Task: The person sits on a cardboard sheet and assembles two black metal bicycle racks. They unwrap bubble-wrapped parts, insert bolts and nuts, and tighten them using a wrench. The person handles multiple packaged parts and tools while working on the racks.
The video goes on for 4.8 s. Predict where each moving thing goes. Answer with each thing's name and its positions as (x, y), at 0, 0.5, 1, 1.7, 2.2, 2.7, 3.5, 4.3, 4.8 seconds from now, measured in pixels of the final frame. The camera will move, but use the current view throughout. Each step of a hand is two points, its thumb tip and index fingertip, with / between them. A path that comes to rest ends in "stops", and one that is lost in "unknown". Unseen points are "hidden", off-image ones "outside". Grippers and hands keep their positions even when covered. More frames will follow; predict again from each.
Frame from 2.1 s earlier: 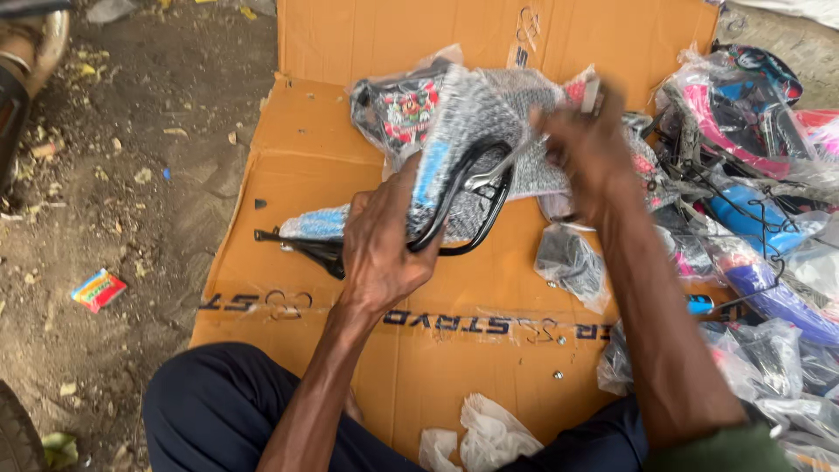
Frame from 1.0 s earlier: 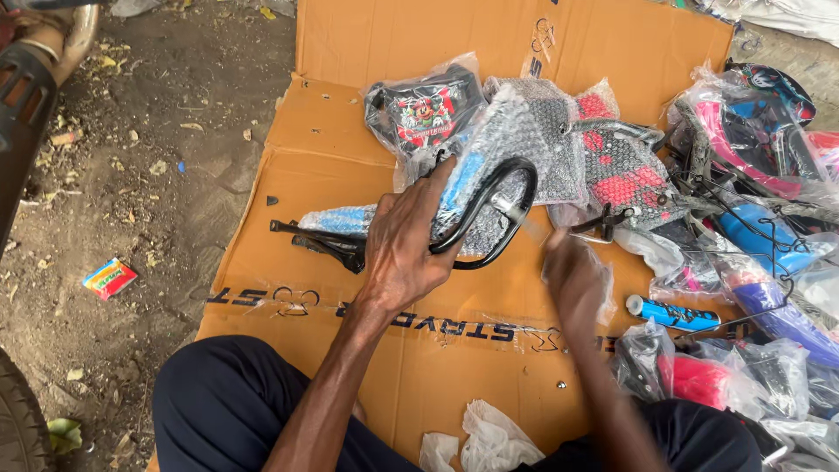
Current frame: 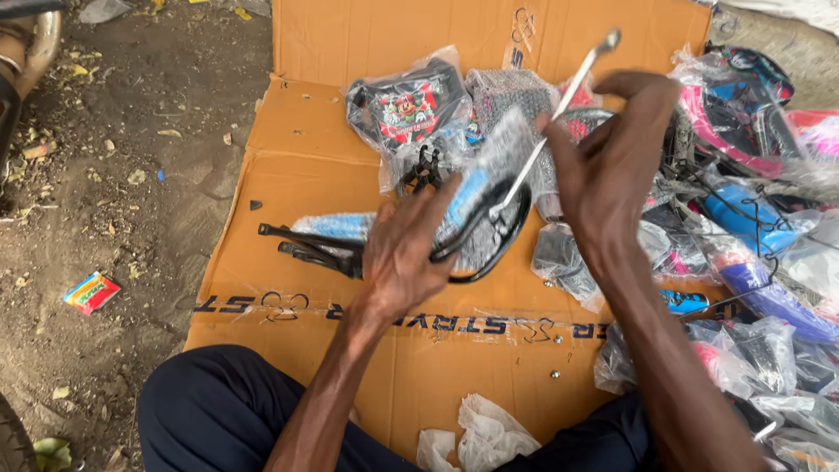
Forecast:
silver ring wrench: (556, 115) (564, 149) (560, 205) (514, 237) (498, 246) (453, 272) (575, 203) (488, 310) (571, 207)
black metal bicycle rack: (419, 246) (428, 250) (407, 230) (397, 219) (394, 228) (413, 227) (412, 238) (421, 239) (417, 243)
bubble-wrapped blue and black seat cushion: (478, 190) (485, 202) (457, 158) (443, 142) (436, 150) (466, 167) (464, 171) (473, 175) (466, 181)
left hand: (454, 255)/(450, 174) (462, 261)/(462, 180) (444, 221)/(420, 140) (435, 213)/(400, 132) (427, 225)/(404, 151) (455, 232)/(433, 162) (447, 240)/(431, 165) (454, 239)/(440, 167) (446, 244)/(432, 170)
right hand: (538, 126)/(571, 116) (578, 166)/(550, 154) (567, 208)/(559, 203) (518, 227)/(514, 237) (501, 248)/(491, 260) (465, 261)/(491, 242) (534, 225)/(536, 221) (522, 258)/(501, 262) (536, 223)/(539, 220)

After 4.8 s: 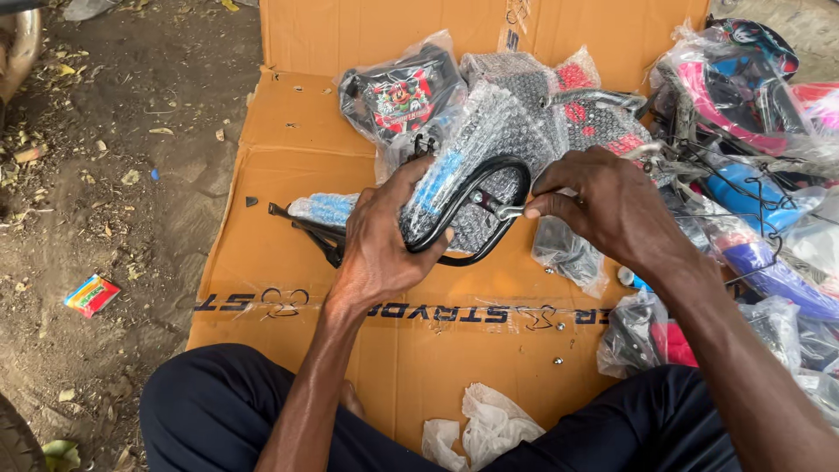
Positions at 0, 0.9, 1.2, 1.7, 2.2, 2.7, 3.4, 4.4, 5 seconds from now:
silver ring wrench: (570, 193) (556, 203) (521, 239) (476, 304) (550, 209) (462, 299) (528, 224) (505, 263) (548, 209)
bubble-wrapped blue and black seat cushion: (461, 170) (457, 159) (451, 159) (456, 166) (457, 159) (448, 155) (445, 159) (451, 156) (453, 157)
left hand: (443, 236)/(426, 160) (437, 231)/(416, 154) (435, 234)/(415, 158) (440, 232)/(420, 158) (441, 226)/(421, 155) (436, 226)/(408, 153) (441, 228)/(414, 157) (437, 226)/(410, 150) (436, 226)/(414, 156)
right hand: (535, 211)/(538, 207) (530, 213)/(532, 207) (511, 223)/(510, 234) (499, 258)/(480, 267) (531, 211)/(534, 210) (500, 240)/(472, 252) (507, 210)/(507, 211) (498, 214)/(490, 226) (521, 205)/(523, 202)

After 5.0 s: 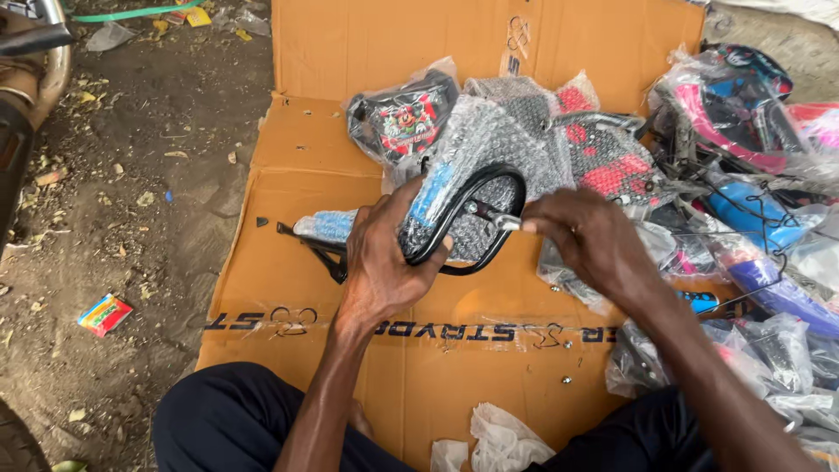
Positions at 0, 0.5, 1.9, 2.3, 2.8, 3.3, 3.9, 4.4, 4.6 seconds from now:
silver ring wrench: (551, 227) (487, 304) (490, 304) (557, 227) (574, 218) (575, 217) (503, 300) (546, 231) (534, 252)
bubble-wrapped blue and black seat cushion: (459, 177) (467, 190) (456, 173) (458, 185) (466, 188) (464, 193) (440, 168) (455, 184) (464, 191)
left hand: (443, 244)/(421, 177) (454, 252)/(441, 188) (442, 241)/(414, 176) (443, 247)/(426, 187) (446, 252)/(431, 187) (442, 254)/(431, 193) (431, 235)/(395, 172) (441, 248)/(425, 183) (446, 253)/(434, 192)
right hand: (525, 223)/(527, 220) (504, 246)/(496, 257) (503, 267)/(484, 262) (535, 234)/(529, 225) (542, 240)/(535, 230) (543, 237)/(548, 233) (499, 263)/(485, 275) (528, 222)/(530, 226) (518, 243)/(520, 258)

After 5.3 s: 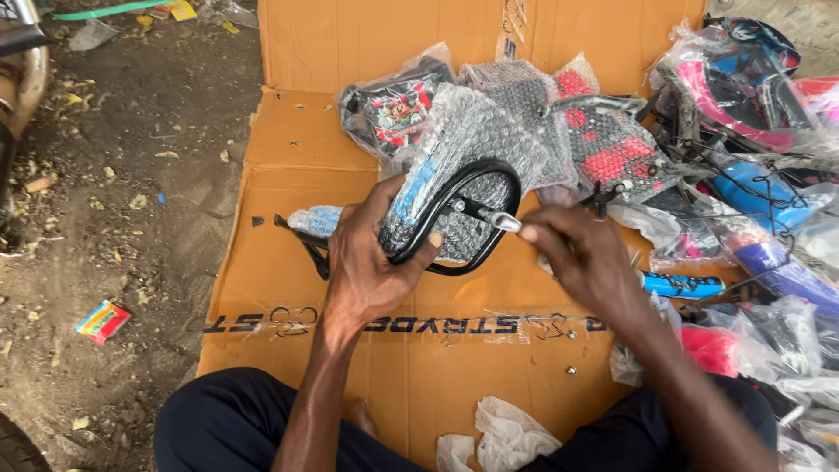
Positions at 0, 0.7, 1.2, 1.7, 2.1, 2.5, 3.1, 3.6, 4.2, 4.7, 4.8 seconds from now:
silver ring wrench: (531, 239) (531, 251) (531, 245) (496, 291) (478, 308) (508, 308) (551, 346) stops
black metal bicycle rack: (400, 252) (408, 262) (404, 251) (410, 259) (423, 262) (392, 147) (505, 203) (508, 201) (516, 225) stops
bubble-wrapped blue and black seat cushion: (446, 173) (459, 197) (447, 180) (450, 190) (458, 210) (365, 100) (465, 203) (476, 240) (501, 245) stops
left hand: (434, 242)/(410, 179) (444, 255)/(421, 194) (438, 248)/(416, 184) (440, 251)/(414, 192) (456, 265)/(433, 204) (379, 181)/(314, 131) (387, 271)/(420, 259) (427, 218)/(393, 201) (462, 239)/(465, 229) (472, 245)/(469, 214) (476, 242)/(477, 216)
right hand: (514, 240)/(514, 238) (537, 248)/(526, 246) (513, 234)/(518, 250) (509, 237)/(492, 259) (514, 246)/(499, 263) (499, 302)/(500, 291) (545, 200)/(525, 202) (526, 175)/(540, 147) (539, 210)/(554, 183) (582, 202)/(538, 209) (531, 226)/(517, 223)

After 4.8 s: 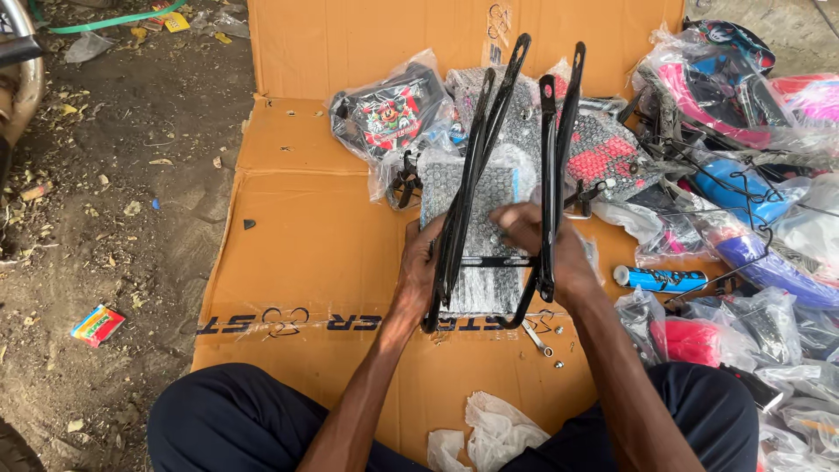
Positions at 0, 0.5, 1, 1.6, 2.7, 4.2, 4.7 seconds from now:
black metal bicycle rack: (502, 216) (504, 225) (515, 248) (540, 342) (496, 408) stops
bubble-wrapped blue and black seat cushion: (478, 233) (470, 240) (472, 249) (476, 255) (474, 265) stops
left hand: (459, 236)/(461, 212) (477, 262)/(457, 216) (471, 267)/(455, 224) (465, 274)/(462, 232) (465, 279)/(460, 242) (466, 286)/(457, 238) (471, 294)/(460, 235)
right hand: (509, 218)/(497, 216) (489, 256)/(484, 237) (496, 252)/(491, 245) (492, 267)/(501, 269) (488, 274)/(494, 271) (464, 271)/(455, 260) (467, 288)/(465, 289)

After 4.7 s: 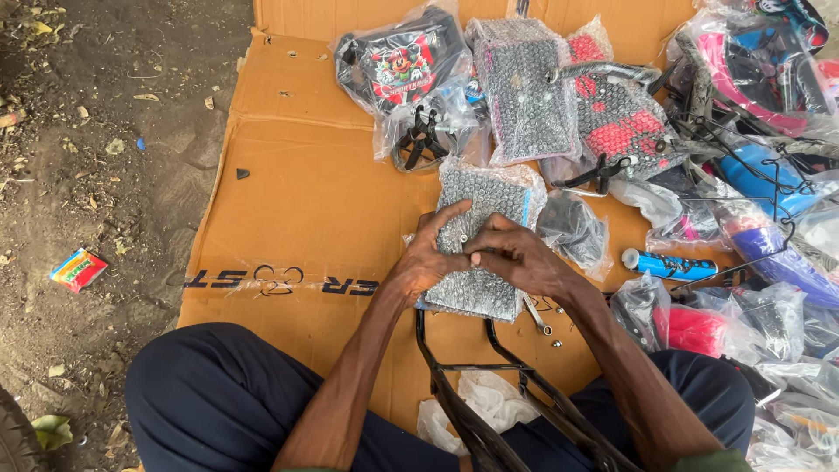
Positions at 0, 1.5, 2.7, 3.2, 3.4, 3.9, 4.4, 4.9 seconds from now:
black metal bicycle rack: (505, 400) (505, 400) (548, 181) (517, 158) (515, 159) (514, 151) (493, 155) (486, 166)
bubble-wrapped blue and black seat cushion: (481, 239) (485, 238) (512, 204) (505, 177) (502, 171) (497, 166) (487, 171) (484, 179)
left hand: (478, 266)/(472, 202) (468, 268)/(469, 201) (482, 230)/(454, 172) (445, 205)/(463, 154) (437, 197)/(453, 147) (439, 177)/(447, 147) (421, 166)/(437, 140) (421, 144)/(448, 145)
right hand: (475, 260)/(472, 260) (464, 243)/(468, 232) (582, 231)/(563, 234) (551, 190)/(573, 146) (544, 193)/(564, 154) (536, 181)/(567, 160) (523, 169)/(552, 169) (515, 189)/(550, 186)

